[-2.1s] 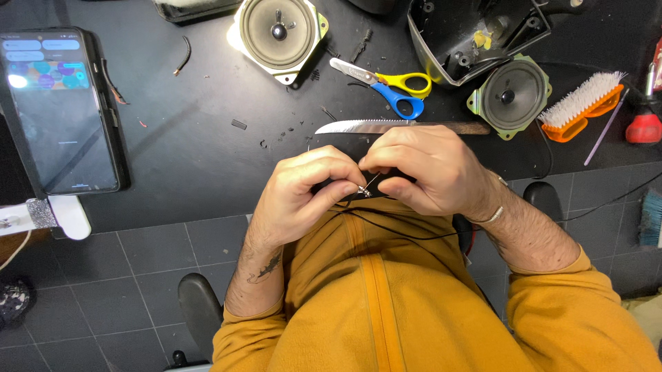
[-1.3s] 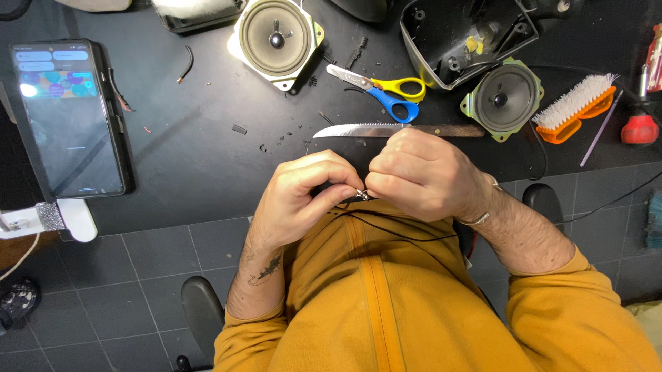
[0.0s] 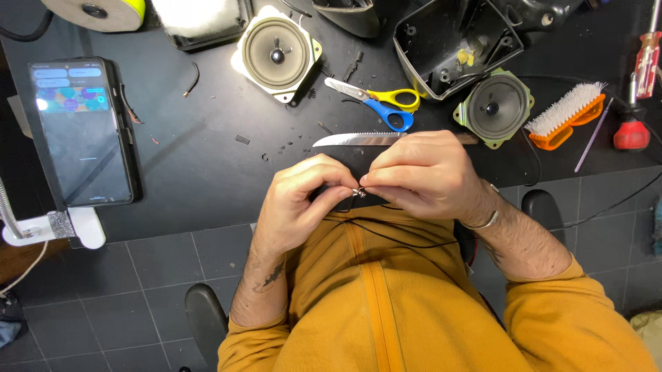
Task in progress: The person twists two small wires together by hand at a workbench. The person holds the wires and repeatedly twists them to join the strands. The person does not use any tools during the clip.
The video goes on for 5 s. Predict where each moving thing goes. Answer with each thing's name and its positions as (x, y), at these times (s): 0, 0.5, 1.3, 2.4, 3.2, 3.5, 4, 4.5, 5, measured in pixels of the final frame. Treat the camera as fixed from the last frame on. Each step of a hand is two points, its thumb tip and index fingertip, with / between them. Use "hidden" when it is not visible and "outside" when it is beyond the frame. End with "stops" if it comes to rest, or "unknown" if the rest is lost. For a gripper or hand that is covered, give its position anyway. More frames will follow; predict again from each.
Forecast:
thin black wires with small metal connector: (359, 192) (357, 184) (364, 189) (366, 186) (364, 179) (364, 178) (360, 180) stops
left hand: (354, 186)/(356, 187) (348, 178)/(352, 183) (358, 188)/(362, 183) (361, 187)/(361, 183) (359, 181)/(361, 180) (356, 179)/(359, 181) (351, 178)/(354, 181) (350, 176)/(356, 180) (348, 173)/(356, 177)
right hand: (366, 181)/(369, 185) (366, 168)/(358, 162) (367, 174)/(369, 180) (368, 171)/(370, 179) (369, 170)/(373, 177) (369, 179)/(371, 187) (366, 188)/(370, 193) (366, 186)/(368, 191) (359, 195)/(362, 191)

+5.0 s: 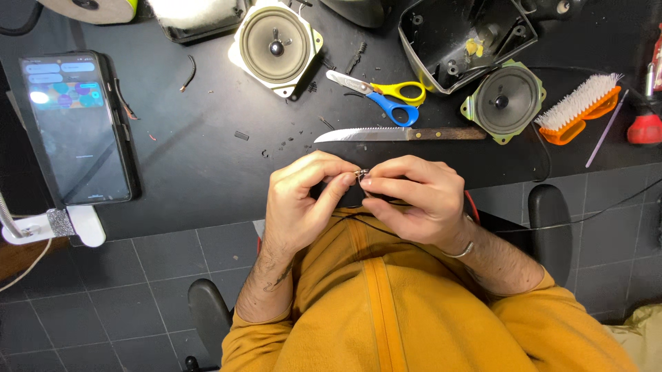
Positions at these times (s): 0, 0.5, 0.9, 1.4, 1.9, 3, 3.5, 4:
right hand: (363, 193)/(365, 189) (374, 177)/(370, 190) (362, 192)/(376, 182) (362, 184)/(368, 166) (366, 172)/(368, 160) (371, 181)/(368, 170) (371, 160)/(364, 165) (368, 168)/(368, 169)

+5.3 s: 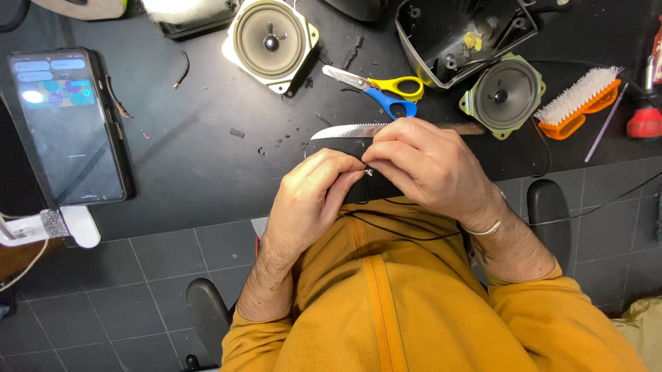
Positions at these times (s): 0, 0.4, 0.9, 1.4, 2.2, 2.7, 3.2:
thin black wires with small metal connector: (368, 172) (367, 168) (366, 169) (364, 174) (363, 171) (362, 171) (353, 172)
left hand: (359, 170)/(363, 169) (358, 170)/(363, 166) (359, 168)/(363, 167) (357, 173)/(359, 173) (354, 169)/(356, 174) (351, 168)/(356, 175) (341, 168)/(344, 176)
right hand: (370, 155)/(367, 155) (371, 153)/(371, 156) (368, 154)/(368, 155) (368, 150)/(369, 154) (368, 159)/(362, 153) (377, 155)/(375, 161) (406, 109)/(396, 108)

